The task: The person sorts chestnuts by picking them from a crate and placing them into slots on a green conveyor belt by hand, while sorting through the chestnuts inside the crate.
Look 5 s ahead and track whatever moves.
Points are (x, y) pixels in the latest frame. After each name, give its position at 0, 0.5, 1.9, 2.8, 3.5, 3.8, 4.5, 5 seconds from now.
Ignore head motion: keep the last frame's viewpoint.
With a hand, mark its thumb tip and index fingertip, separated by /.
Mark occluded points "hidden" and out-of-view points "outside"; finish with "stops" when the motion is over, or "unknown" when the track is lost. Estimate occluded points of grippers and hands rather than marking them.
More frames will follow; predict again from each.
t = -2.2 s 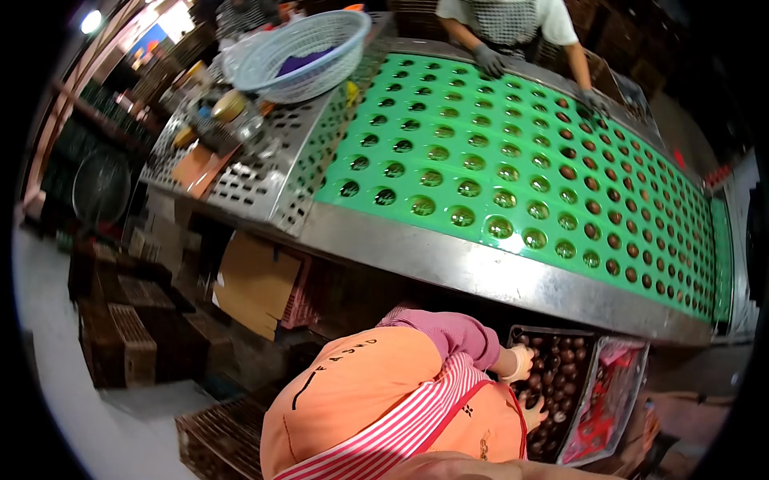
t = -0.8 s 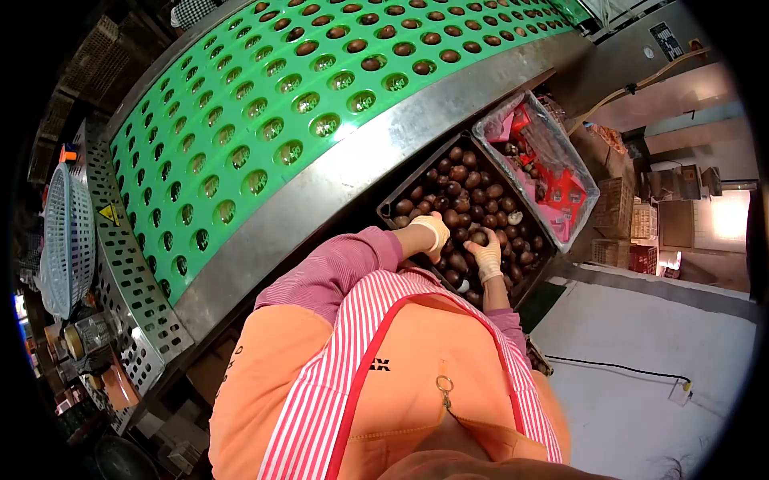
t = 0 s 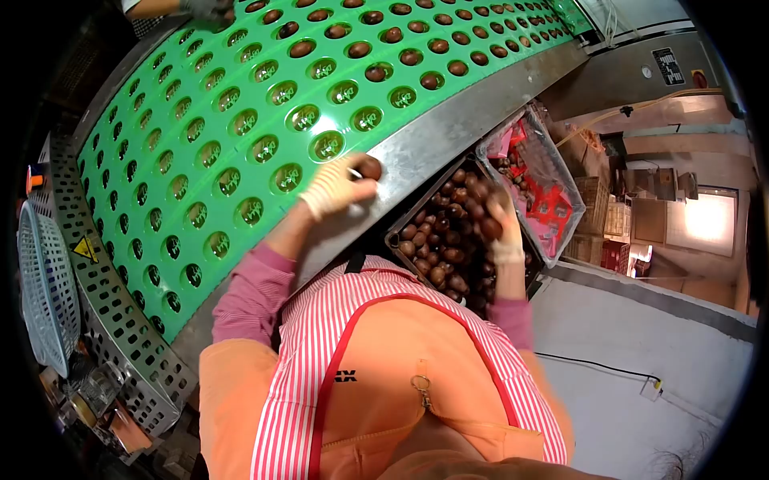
handful of brown chestnuts: (367, 169) (299, 125) hidden hidden hidden hidden hidden hidden
handful of brown chestnuts: (493, 216) (404, 96) hidden hidden hidden hidden hidden hidden
handful of brown chestnuts: hidden hidden hidden (463, 232) (447, 228) (232, 179) (189, 125) hidden
handful of brown chestnuts: hidden hidden hidden (456, 265) (451, 267) (461, 255) (236, 122) hidden
left hand: (375, 189)/(372, 167) (309, 127)/(295, 109) (398, 97)/(406, 96) (444, 251)/(467, 242) (455, 244)/(460, 214) (248, 189)/(246, 167) (194, 117)/(191, 112) (250, 128)/(250, 115)
right hand: (496, 204)/(486, 180) (394, 108)/(394, 81) (500, 205)/(507, 200) (446, 272)/(461, 257) (437, 274)/(451, 259) (447, 249)/(456, 240) (233, 142)/(236, 107) (281, 122)/(275, 109)

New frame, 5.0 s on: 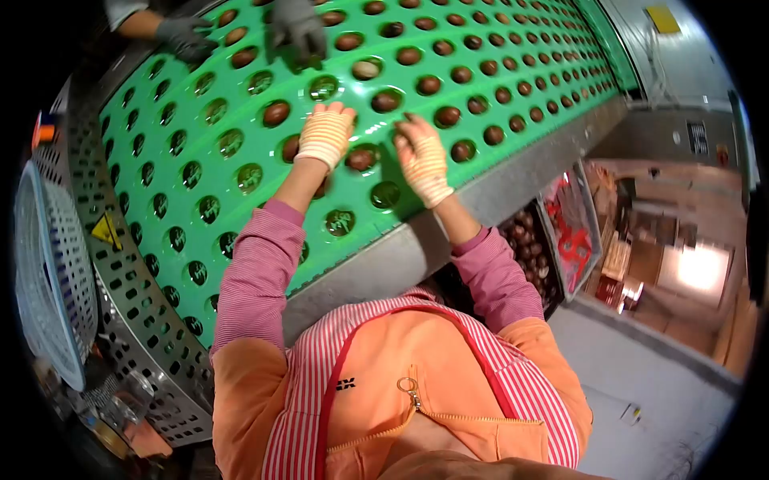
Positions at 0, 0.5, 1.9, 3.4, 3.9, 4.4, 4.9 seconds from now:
handful of brown chestnuts: hidden hidden (520, 270) (366, 165) (365, 230) hidden hidden
handful of brown chestnuts: hidden hidden (491, 277) (246, 179) hidden hidden hidden
left hand: (347, 129)/(348, 115) (376, 141)/(388, 123) (485, 307)/(494, 286) (228, 136)/(221, 122) (355, 201)/(360, 183) (482, 278)/(492, 258) (498, 305)/(504, 288)
right hand: (398, 139)/(397, 123) (501, 291)/(507, 283) (512, 271)/(524, 263) (367, 179)/(361, 159) (353, 258)/(352, 245) (508, 324)/(526, 313) (506, 306)/(517, 289)

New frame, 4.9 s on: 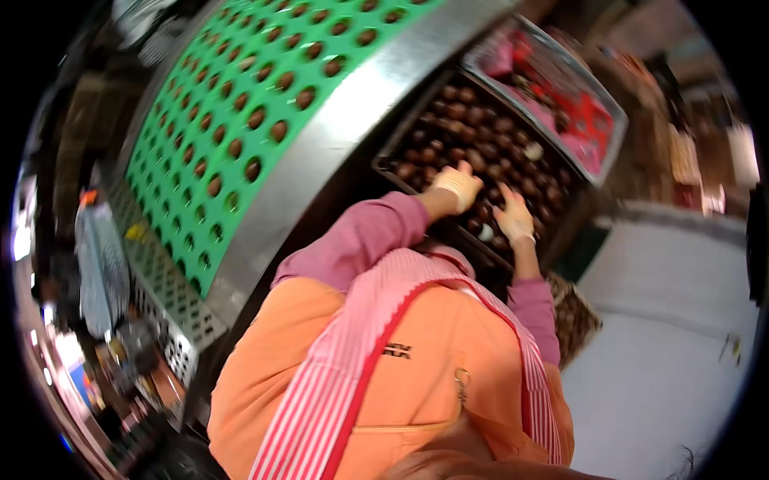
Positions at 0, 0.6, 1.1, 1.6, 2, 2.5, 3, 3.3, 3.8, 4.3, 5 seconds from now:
handful of brown chestnuts: hidden (467, 160) (474, 167) (195, 208) (170, 246) hidden hidden hidden hidden hidden hidden
handful of brown chestnuts: hidden (496, 192) (515, 189) (306, 137) (183, 205) (170, 189) hidden hidden hidden hidden hidden
left hand: (468, 204)/(474, 183) (454, 192)/(463, 179) (462, 194)/(472, 178) (201, 212)/(194, 204) (165, 239)/(163, 241) (169, 217)/(167, 214) (176, 217)/(172, 205) (216, 146)/(203, 133) (468, 138)/(475, 109) (465, 146)/(472, 128) (462, 177)/(466, 147)
right hand: (492, 207)/(501, 182) (490, 202)/(494, 181) (500, 193)/(515, 174) (293, 154)/(305, 118) (187, 213)/(178, 201) (172, 186)/(165, 184) (191, 225)/(184, 216) (319, 180)/(317, 167) (496, 152)/(511, 140) (479, 156)/(489, 135) (475, 168)/(485, 151)

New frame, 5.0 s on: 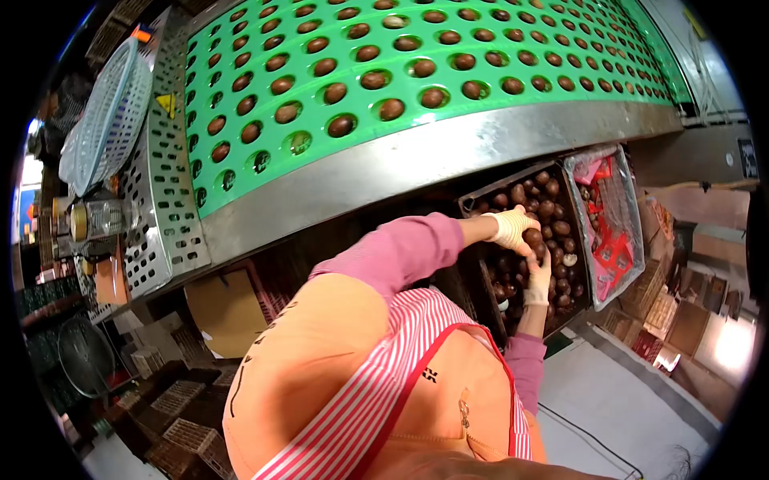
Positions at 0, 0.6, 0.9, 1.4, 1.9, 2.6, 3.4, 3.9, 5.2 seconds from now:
handful of brown chestnuts: (531, 236) (223, 176) (245, 164) hidden hidden hidden hidden hidden hidden
handful of brown chestnuts: (535, 256) (297, 141) (275, 146) (239, 81) (223, 61) hidden hidden hidden hidden
left hand: (522, 256)/(535, 232) (230, 184)/(218, 167) (252, 167)/(244, 154) (216, 101)/(215, 87) (205, 138)/(200, 129) (225, 161)/(223, 149) (421, 132)/(422, 109) (463, 185)/(477, 158) (529, 228)/(549, 228)
right hand: (529, 251)/(539, 240) (289, 158)/(300, 134) (274, 161)/(275, 139) (235, 96)/(238, 76) (213, 69)/(220, 52) (302, 140)/(296, 122) (521, 259)/(530, 256) (514, 262)/(539, 254) (546, 291)/(559, 289)

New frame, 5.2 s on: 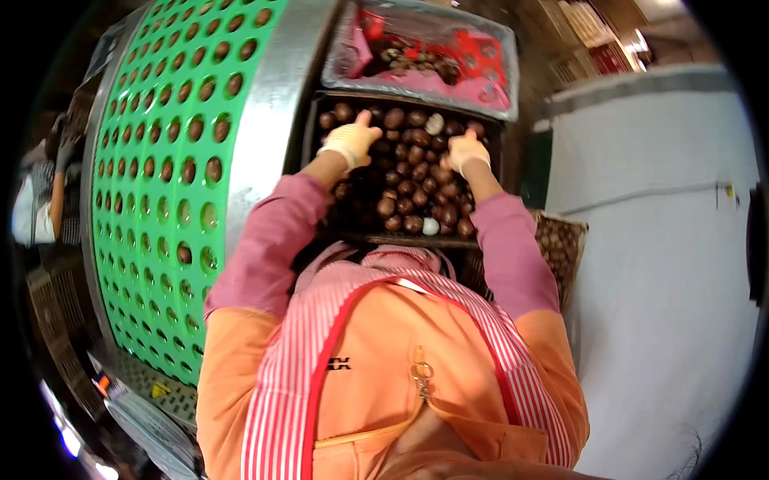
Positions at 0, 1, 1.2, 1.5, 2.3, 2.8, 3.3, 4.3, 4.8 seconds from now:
handful of brown chestnuts: (370, 134) (192, 241) (207, 254) (162, 247) hidden hidden hidden hidden hidden
handful of brown chestnuts: (451, 157) (437, 158) (350, 145) (189, 212) (187, 203) hidden hidden hidden hidden
handful of brown chestnuts: hidden hidden hidden hidden hidden hidden hidden (365, 180) (194, 266)
handful of brown chestnuts: hidden hidden hidden hidden hidden hidden hidden (437, 191) (326, 162)
left hand: (364, 161)/(377, 137) (203, 235)/(195, 233) (215, 255)/(201, 242) (171, 253)/(156, 240) (158, 204)/(149, 194) (197, 238)/(193, 229) (364, 209)/(360, 179) (372, 211)/(365, 201) (201, 265)/(191, 252)
right hand: (450, 161)/(459, 143) (423, 167)/(433, 154) (341, 152)/(345, 137) (180, 217)/(182, 212) (198, 208)/(184, 209) (247, 226)/(242, 202) (420, 213)/(425, 185) (426, 201)/(428, 186) (318, 160)/(310, 155)

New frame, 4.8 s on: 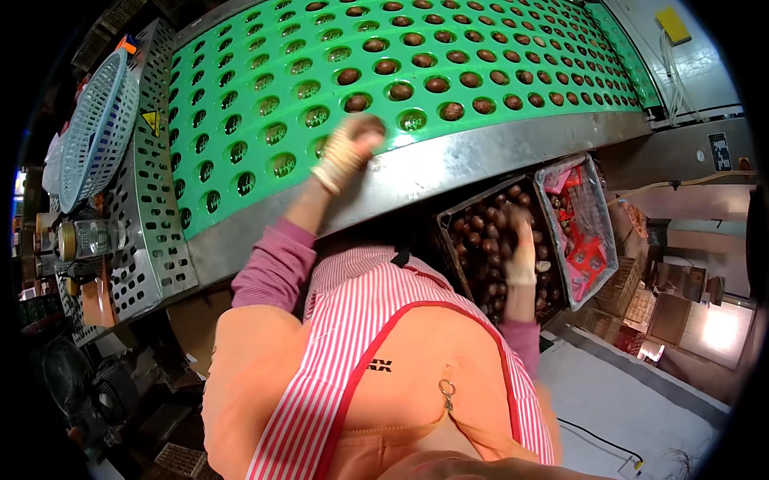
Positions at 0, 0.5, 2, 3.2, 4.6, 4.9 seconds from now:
handful of brown chestnuts: (370, 128) (324, 137) hidden hidden hidden hidden
handful of brown chestnuts: (517, 221) (406, 108) hidden hidden hidden hidden
handful of brown chestnuts: hidden hidden hidden (483, 272) (223, 149) (227, 127)
handful of brown chestnuts: hidden hidden hidden (491, 283) (297, 129) (261, 103)
left hand: (382, 139)/(378, 119) (333, 140)/(326, 126) (314, 129)/(320, 111) (479, 289)/(481, 266) (228, 145)/(225, 141) (237, 131)/(227, 120)
right hand: (520, 216)/(510, 203) (393, 120)/(408, 99) (529, 250)/(529, 248) (480, 291)/(491, 274) (287, 140)/(287, 127) (258, 120)/(257, 101)

